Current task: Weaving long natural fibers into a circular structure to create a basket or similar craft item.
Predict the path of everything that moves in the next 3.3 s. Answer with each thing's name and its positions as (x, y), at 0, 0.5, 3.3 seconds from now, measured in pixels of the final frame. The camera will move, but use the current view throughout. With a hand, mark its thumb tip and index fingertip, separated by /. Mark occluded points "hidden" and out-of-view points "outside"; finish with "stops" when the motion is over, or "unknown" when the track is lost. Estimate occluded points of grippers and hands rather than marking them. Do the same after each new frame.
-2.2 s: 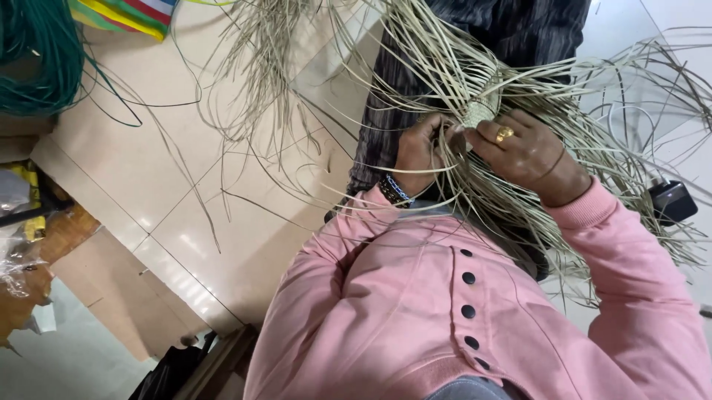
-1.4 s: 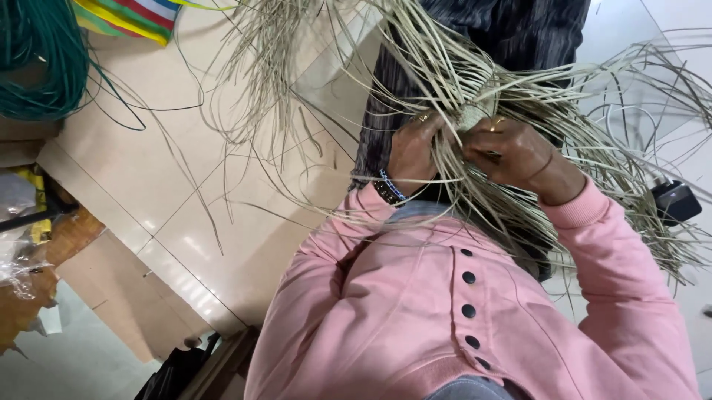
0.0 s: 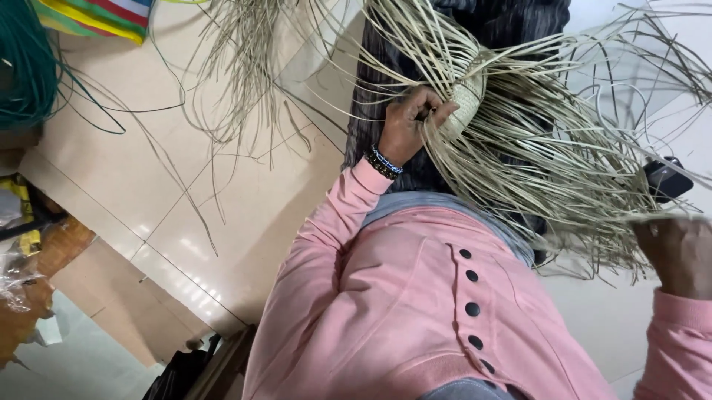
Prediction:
left hand: (454, 108)/(436, 110) (455, 108)/(444, 108) (428, 109)/(429, 114)
right hand: (638, 216)/(650, 229) (455, 149)/(455, 159) (441, 144)/(454, 167)

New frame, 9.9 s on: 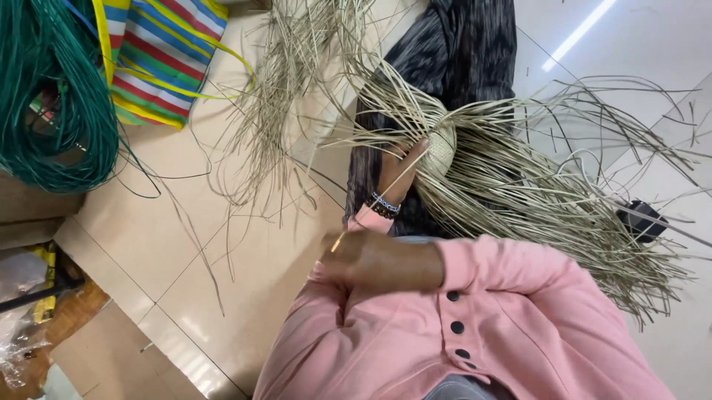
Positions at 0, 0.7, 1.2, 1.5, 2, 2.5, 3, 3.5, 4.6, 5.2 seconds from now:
partly woven straw basket with long fibers: (438, 149) (427, 145) (425, 146) (422, 144) (412, 149) stops
left hand: (431, 139)/(423, 154) (394, 188)/(396, 186) (400, 164)/(403, 168) (398, 162)/(405, 165) (401, 170)/(405, 167) (399, 169)/(407, 166) (402, 166)/(407, 160) (407, 174)/(412, 165) (424, 173)/(418, 165) (418, 176)/(416, 161)
right hand: (324, 270)/(335, 273) (447, 154)/(451, 180) (439, 161)/(432, 168) (441, 169)/(418, 144) (407, 157)/(402, 167) (423, 167)/(409, 174) (417, 178)/(414, 175) (410, 168)/(407, 163) (418, 162)/(412, 156) (412, 162)/(409, 156)

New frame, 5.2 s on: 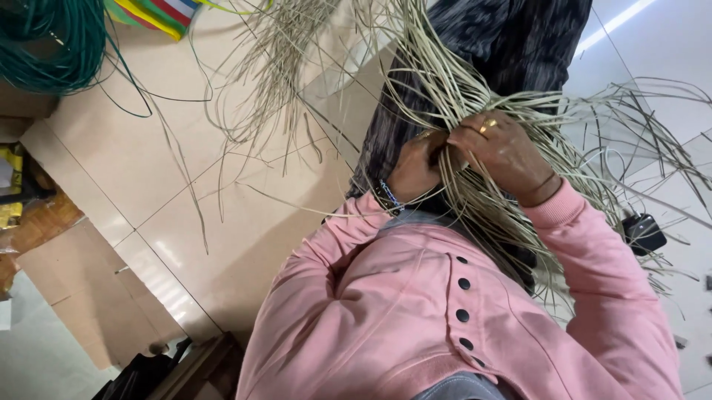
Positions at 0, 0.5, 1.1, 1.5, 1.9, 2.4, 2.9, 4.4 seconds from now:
left hand: (454, 155)/(457, 138) (454, 145)/(454, 133) (452, 140)/(449, 133) (460, 155)/(455, 138) (456, 147)/(454, 135) (433, 114)/(438, 128) (439, 130)/(440, 116) (446, 132)/(442, 137)
right hand: (454, 140)/(453, 132) (465, 146)/(457, 143) (466, 159)/(459, 161) (460, 138)/(459, 131) (461, 157)/(461, 154) (420, 181)/(429, 145) (503, 228)/(506, 204) (476, 126)/(472, 121)

